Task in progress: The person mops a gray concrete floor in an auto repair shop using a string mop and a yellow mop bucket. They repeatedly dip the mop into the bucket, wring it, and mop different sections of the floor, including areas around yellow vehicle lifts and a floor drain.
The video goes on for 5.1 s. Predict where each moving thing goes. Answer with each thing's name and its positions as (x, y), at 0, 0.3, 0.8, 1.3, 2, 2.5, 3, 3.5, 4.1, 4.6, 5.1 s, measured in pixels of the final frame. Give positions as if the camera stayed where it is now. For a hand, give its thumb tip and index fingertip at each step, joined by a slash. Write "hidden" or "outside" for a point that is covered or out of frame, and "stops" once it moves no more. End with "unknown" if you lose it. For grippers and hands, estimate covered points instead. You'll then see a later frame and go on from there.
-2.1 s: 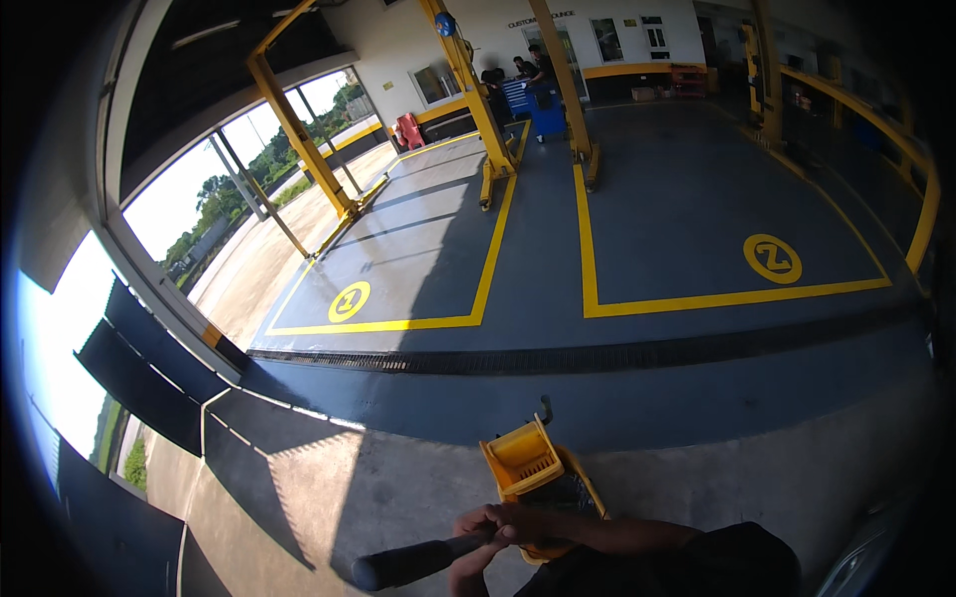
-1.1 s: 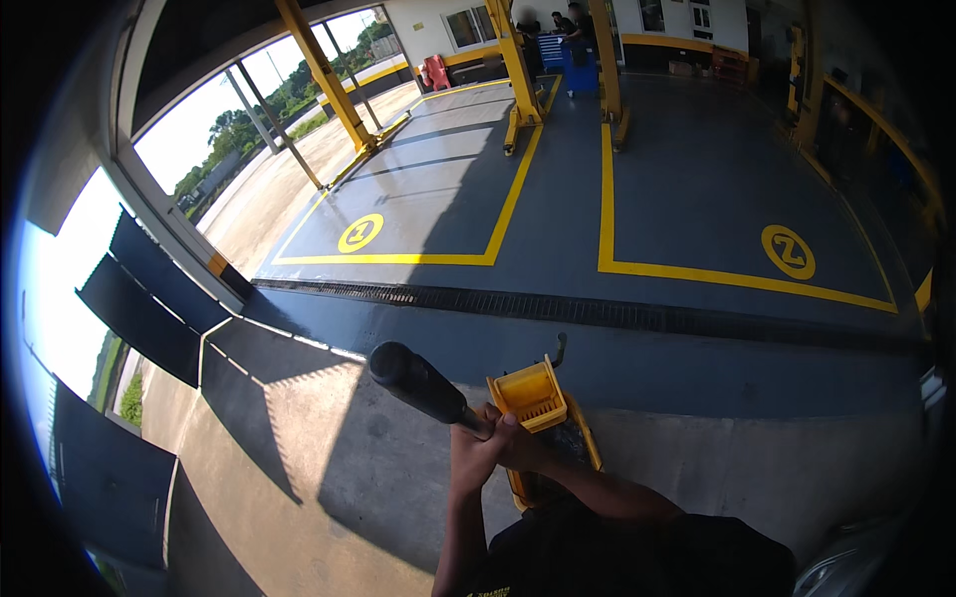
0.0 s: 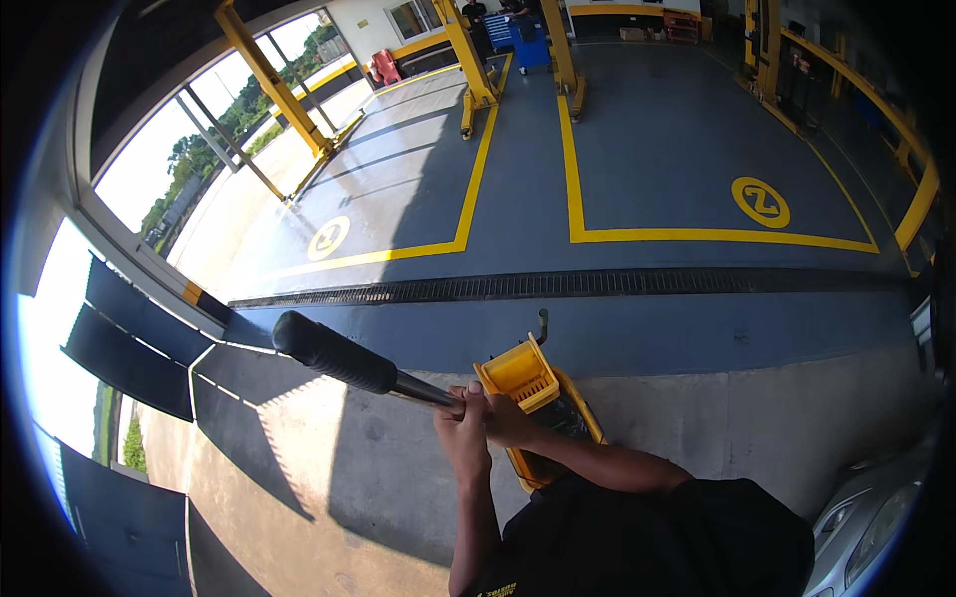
string mop with metal handle: (463, 404) (476, 400) (499, 377) (485, 401) (463, 434) (466, 444) (464, 439) (471, 448) (532, 457) (515, 490) (506, 513)
left hand: (475, 387)/(477, 412) (495, 390)/(484, 417) (506, 378)/(499, 398) (482, 384)/(493, 411) (477, 419)/(464, 443) (464, 425)/(465, 450) (443, 418)/(452, 445) (441, 435)/(455, 454) (456, 502)/(487, 509) (505, 496)/(487, 487) (473, 512)/(489, 521)
right hand: (466, 429)/(480, 429) (478, 423)/(477, 417) (503, 419)/(499, 409) (485, 434)/(489, 407) (549, 401)/(557, 407) (558, 389)/(563, 397) (562, 366)/(563, 378) (576, 350)/(577, 362) (570, 406)/(567, 399) (508, 512)/(513, 510) (485, 521)/(498, 513)

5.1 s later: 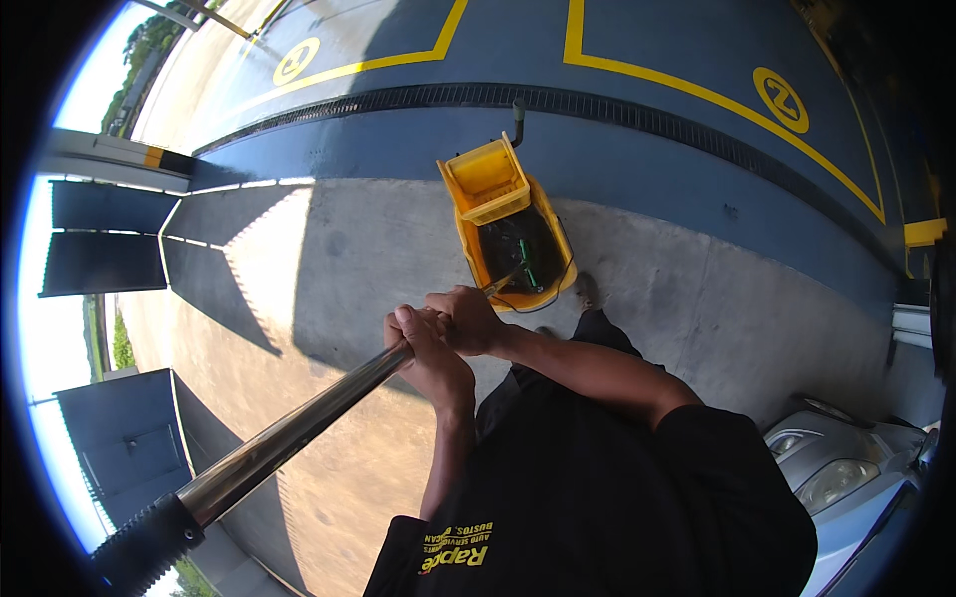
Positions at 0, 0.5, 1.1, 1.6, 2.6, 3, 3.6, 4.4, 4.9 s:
string mop with metal handle: (448, 321) (450, 335) (472, 273) (492, 249) (418, 286) (428, 308) (481, 294) (471, 442) (447, 384)
left hand: (402, 313)/(424, 329) (369, 355)/(403, 373) (380, 260)/(420, 281) (383, 236)/(417, 248) (265, 291)/(297, 288) (329, 362)/(363, 361) outside outside outside
right hand: (426, 333)/(442, 322) (437, 340)/(447, 342) (437, 290)/(457, 286) (472, 281)/(482, 276) (421, 305)/(423, 290) (440, 332)/(442, 322) (486, 322)/(495, 316) (455, 407)/(465, 409) (444, 318)/(457, 315)

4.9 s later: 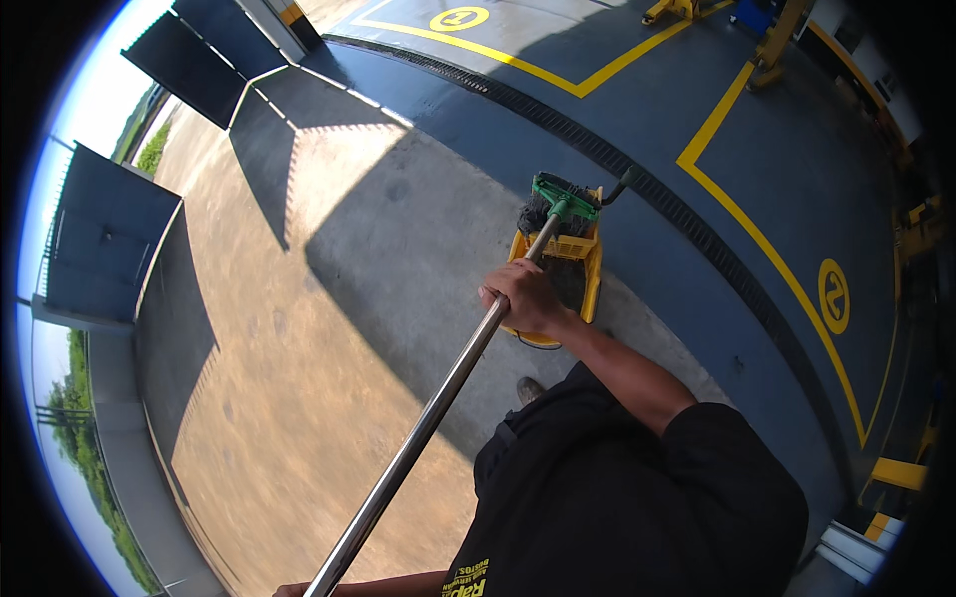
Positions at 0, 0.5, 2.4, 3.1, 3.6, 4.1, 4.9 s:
string mop with metal handle: (481, 337) (544, 235) (558, 184) (567, 140) (541, 196) (532, 217) (520, 247)
black wringer lever of yellow mop bucket: (618, 187) (618, 187) (606, 255) (606, 241) (604, 246) stops
left hand: outside (324, 421)/(368, 416) (515, 45)/(520, 67) (493, 43)/(487, 60) (440, 46)/(457, 63) unknown
right hand: (490, 294)/(502, 298) (525, 242)/(536, 248) (597, 284)/(605, 286) (599, 271)/(607, 276) (596, 277)/(605, 280) stops

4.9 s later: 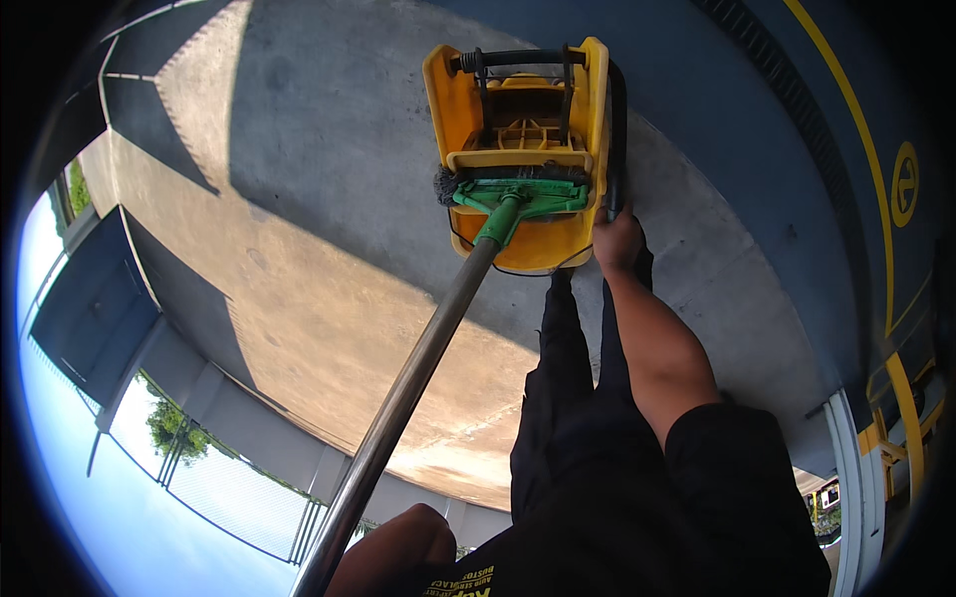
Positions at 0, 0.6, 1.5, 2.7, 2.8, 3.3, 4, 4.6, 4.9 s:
string mop with metal handle: (426, 355) outside (916, 413) hidden hidden hidden hidden hidden hidden
black wringer lever of yellow mop bucket: (618, 149) (677, 139) (677, 139) hidden hidden hidden hidden hidden hidden
right hand: (600, 210)/(618, 207) (769, 223)/(777, 201) unknown

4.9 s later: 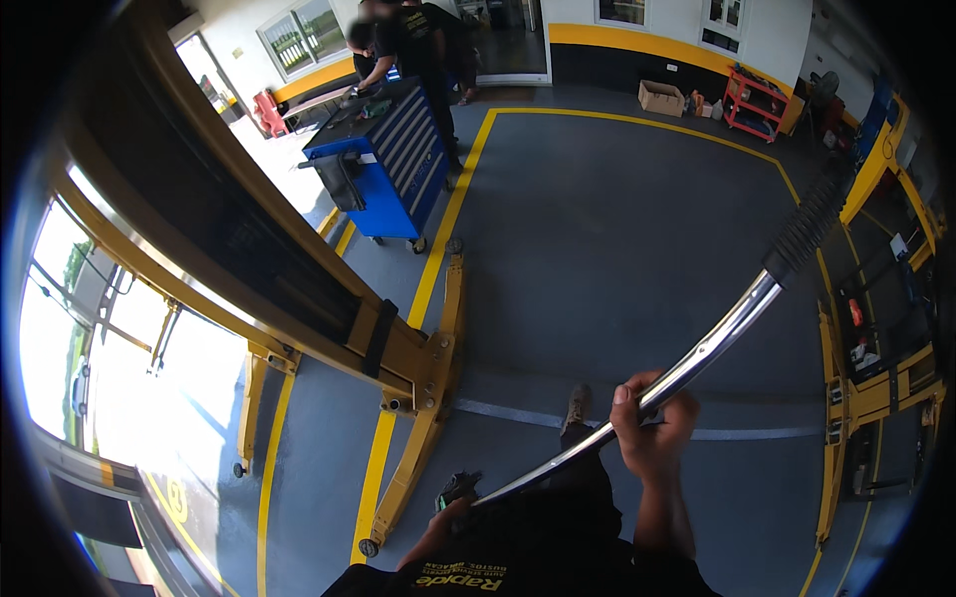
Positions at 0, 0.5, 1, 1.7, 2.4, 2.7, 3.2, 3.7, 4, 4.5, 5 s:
string mop with metal handle: (560, 460) (607, 134) (582, 80) (576, 86) (534, 47) (515, 56) (510, 54) (471, 58) (475, 54) (486, 47) (472, 56)
right hand: (615, 388)/(628, 389) (642, 98)/(661, 76) (625, 50)/(631, 56) (606, 16)/(608, 20) (581, 2)/(589, 4) (575, 33)/(580, 34) (539, 49)/(538, 51) (482, 62)/(483, 62) (487, 66)/(489, 66) (495, 57)/(497, 57) (481, 67)/(482, 68)

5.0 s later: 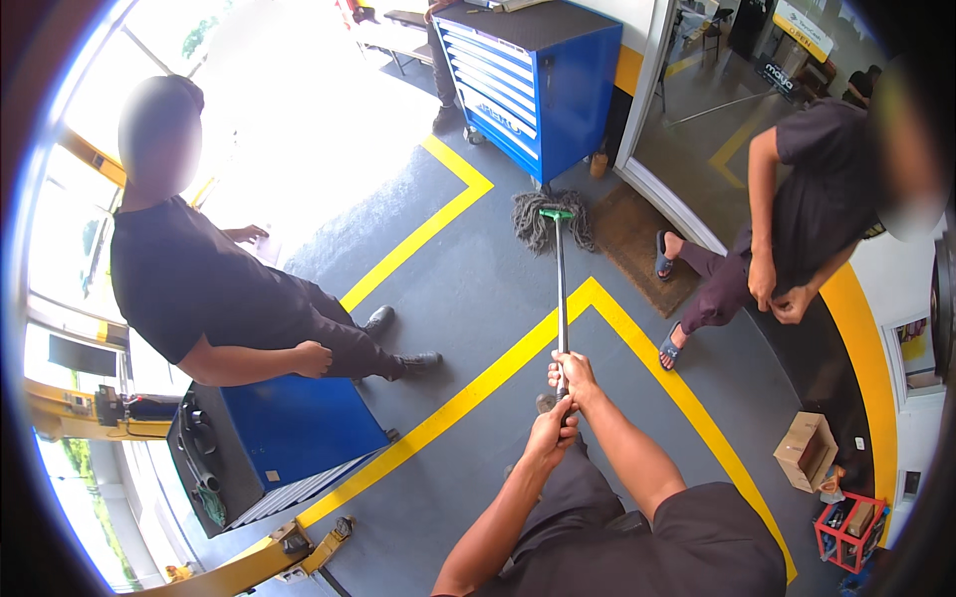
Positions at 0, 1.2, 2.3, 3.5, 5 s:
string mop with metal handle: (562, 296) (487, 469) (521, 583) (483, 517) (512, 549)
left hand: (566, 400)/(575, 408) outside outside outside outside
right hand: (553, 352)/(555, 355) (491, 545)/(494, 555) outside (565, 542)/(568, 540) (607, 591)/(601, 561)

